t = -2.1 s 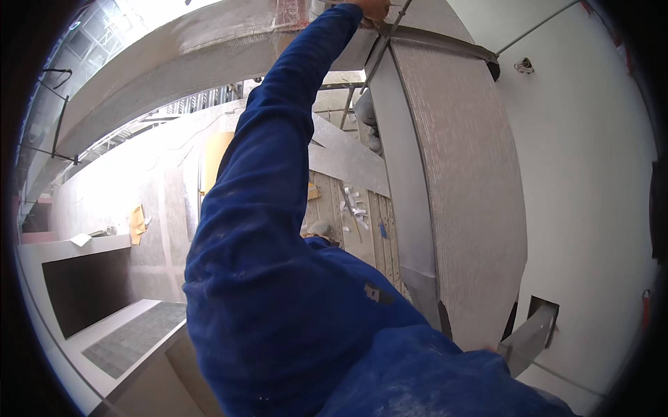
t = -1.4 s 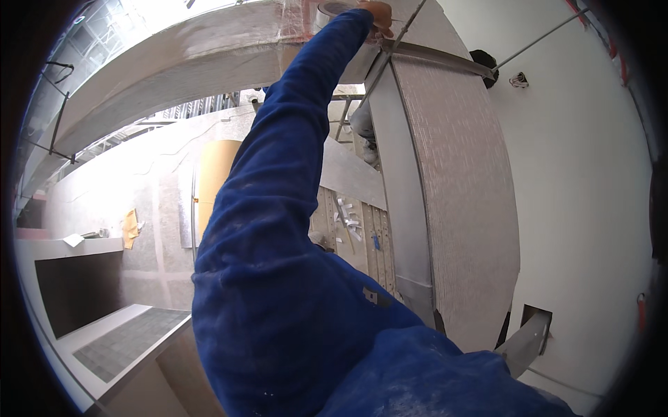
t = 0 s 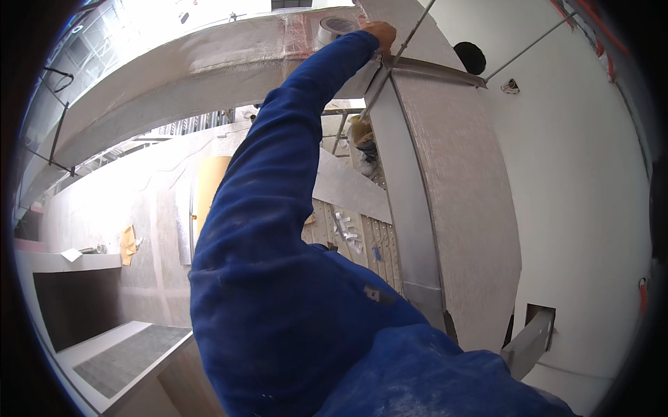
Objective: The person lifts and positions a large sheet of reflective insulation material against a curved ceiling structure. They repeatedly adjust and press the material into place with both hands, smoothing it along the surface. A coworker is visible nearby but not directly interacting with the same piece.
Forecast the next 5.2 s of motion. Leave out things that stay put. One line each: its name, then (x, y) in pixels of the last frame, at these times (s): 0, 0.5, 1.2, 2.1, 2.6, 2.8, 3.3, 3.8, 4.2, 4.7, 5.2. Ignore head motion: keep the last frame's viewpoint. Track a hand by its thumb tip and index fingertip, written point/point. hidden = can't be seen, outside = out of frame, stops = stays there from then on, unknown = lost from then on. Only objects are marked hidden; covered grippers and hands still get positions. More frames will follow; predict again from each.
large silver foil-faced insulation sheet: (464, 193) (464, 192) (459, 197) (450, 191) (444, 182) (441, 173) (439, 174) (447, 186) (431, 201) (454, 224) (453, 229)
left hand: (386, 54)/(384, 42) (390, 51)/(387, 47) (408, 60)/(409, 50) (427, 56)/(430, 52) (450, 56)/(452, 56) (453, 57)/(452, 57) (458, 59)/(451, 56) (447, 52)/(449, 45) outside (478, 201)/(489, 181) (479, 153)/(484, 135)
right hand: (495, 357)/(501, 360) (496, 357)/(501, 361) (491, 357)/(499, 360) (487, 364)/(495, 368) (486, 363)/(493, 369) (486, 364)/(492, 370) (488, 364)/(492, 370) (488, 361)/(493, 367) (492, 329)/(508, 326) (486, 202)/(509, 194) (485, 247)/(508, 234)

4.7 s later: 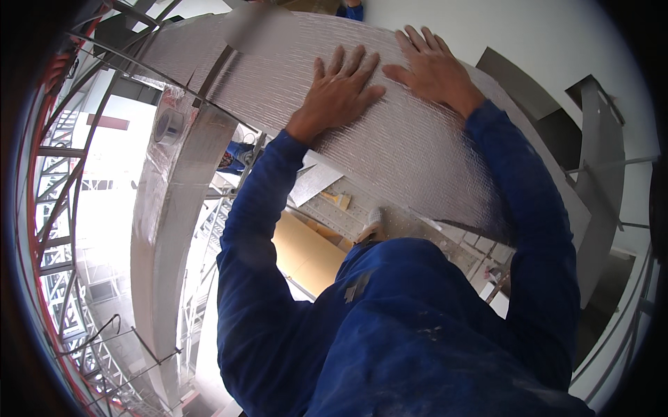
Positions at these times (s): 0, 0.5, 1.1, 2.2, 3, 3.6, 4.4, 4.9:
large silver foil-faced insulation sheet: (386, 120) (400, 118) (458, 155) (476, 186) (459, 171) (438, 135) (431, 127) (456, 144)
left hand: (373, 80)/(366, 51) (341, 39)/(328, 21) (437, 93)/(440, 63) (468, 229)/(498, 199) (356, 147)/(358, 112) (378, 134)/(366, 97) (272, 57)/(251, 52) (465, 78)/(443, 43)
right hand: (388, 68)/(404, 32) (436, 104)/(447, 65) (537, 207)/(555, 176) (498, 237)/(523, 195) (531, 265)/(550, 216) (535, 253)/(553, 212) stops

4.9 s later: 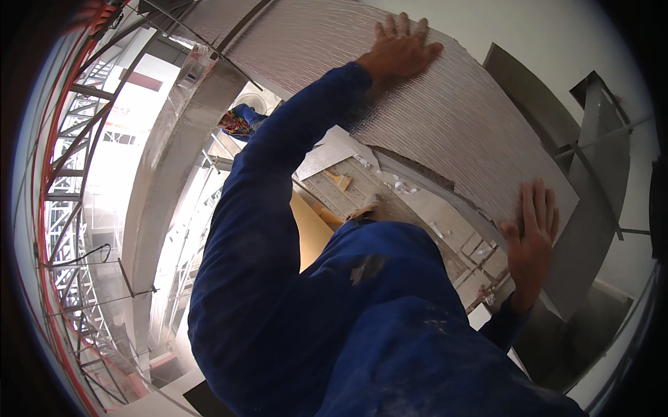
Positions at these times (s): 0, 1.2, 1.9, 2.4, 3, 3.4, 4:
large silver foil-faced insulation sheet: (417, 99) (450, 121) (463, 124) (466, 128) (478, 151) (474, 150) (480, 147)
left hand: (438, 47)/(422, 19) (463, 70)/(465, 44) (489, 73)/(496, 69) (492, 70)/(490, 60) (559, 174)/(559, 158) (561, 177)/(560, 161) (555, 177)/(559, 163)
right hand: (500, 221)/(529, 187) (485, 182)/(512, 146) (550, 174)/(558, 175) (546, 214)/(568, 206) (528, 270)/(543, 269) (536, 269)/(540, 271) (529, 298)/(532, 298)

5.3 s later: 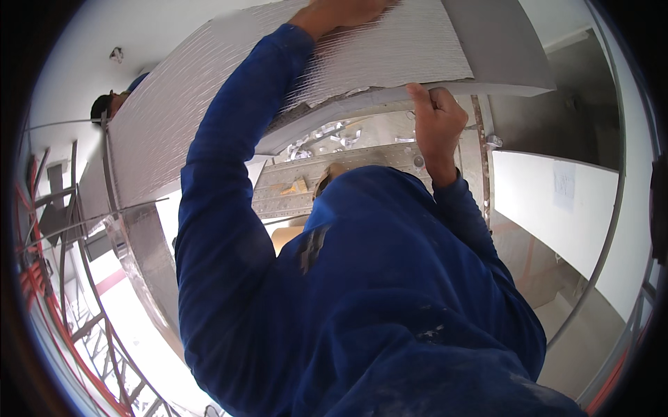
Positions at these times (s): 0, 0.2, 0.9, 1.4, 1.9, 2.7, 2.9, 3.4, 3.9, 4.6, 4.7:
large silver foil-faced insulation sheet: (303, 63) (308, 66) (205, 88) (211, 80) (258, 50) (261, 48) (262, 48) (260, 48) (218, 86) (231, 88) (229, 92)
left hand: (400, 1)/outside outside (404, 1)/outside (407, 4)/outside (419, 16)/(425, 4) outside outside outside outside (164, 98)/(150, 91) (153, 111)/(139, 108)
right hand: (403, 86)/(422, 109) (386, 92)/(405, 111) (433, 34)/(433, 27) (445, 18)/(443, 13) (450, 18)/(442, 11) (452, 18)/(443, 8) (452, 18)/(446, 8) (447, 19)/(446, 10) (455, 17)/(445, 20) (421, 16)/(421, 19) (421, 16)/(421, 19)

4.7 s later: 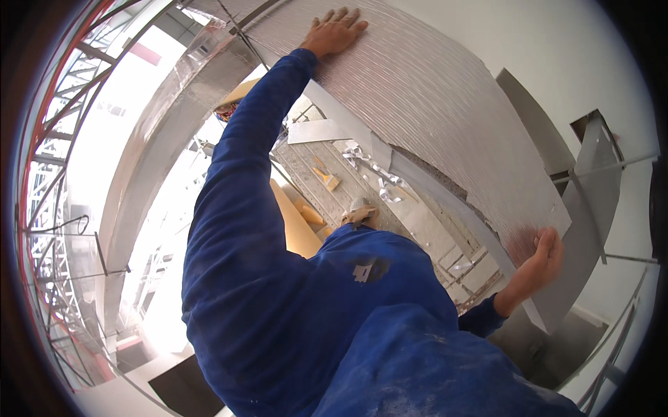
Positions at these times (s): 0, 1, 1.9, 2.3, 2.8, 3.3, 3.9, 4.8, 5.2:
large silver foil-faced insulation sheet: (428, 104) (425, 90) (429, 97) (421, 90) (417, 83) (412, 81) (418, 85) (420, 84) (408, 80)
left hand: (363, 26)/(355, 9) (304, 16)/(285, 10) (352, 45)/(339, 28) (334, 47)/(327, 40) (297, 36)/(287, 30) (256, 46)/(256, 48) (257, 49)/(257, 52) (266, 49)/(265, 51) (263, 52)/(254, 48)
right hand: (553, 230)/(548, 227) (540, 221)/(543, 222) (522, 209)/(536, 204) (524, 208)/(538, 204) (529, 211)/(542, 208) (539, 219)/(550, 219) (546, 222)/(556, 226) stops

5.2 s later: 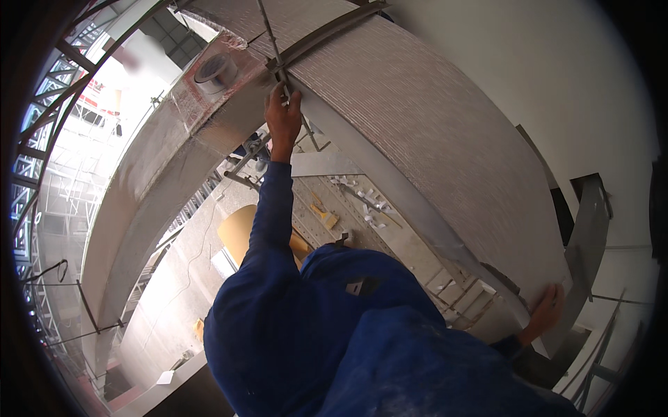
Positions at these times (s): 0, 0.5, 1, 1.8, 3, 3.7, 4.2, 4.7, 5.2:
large silver foil-faced insulation sheet: (444, 141) (457, 174) (508, 213) (480, 205) (513, 223) (511, 221) (514, 221) (522, 220) (528, 235)
left hand: (297, 93)/(283, 84) (357, 104)/(351, 85) (489, 209)/(497, 169) (534, 166)/(522, 157) (536, 151)/(524, 148) (529, 142)/(525, 136) (526, 143)/(522, 138) (528, 144)/(524, 140) (520, 137)/(513, 137)
right hand: (554, 287)/(559, 286) (547, 286)/(554, 286) (540, 291)/(558, 279) (540, 294)/(560, 276) (556, 258)/(564, 241) (564, 251)/(571, 236) (562, 251)/(564, 239) stops

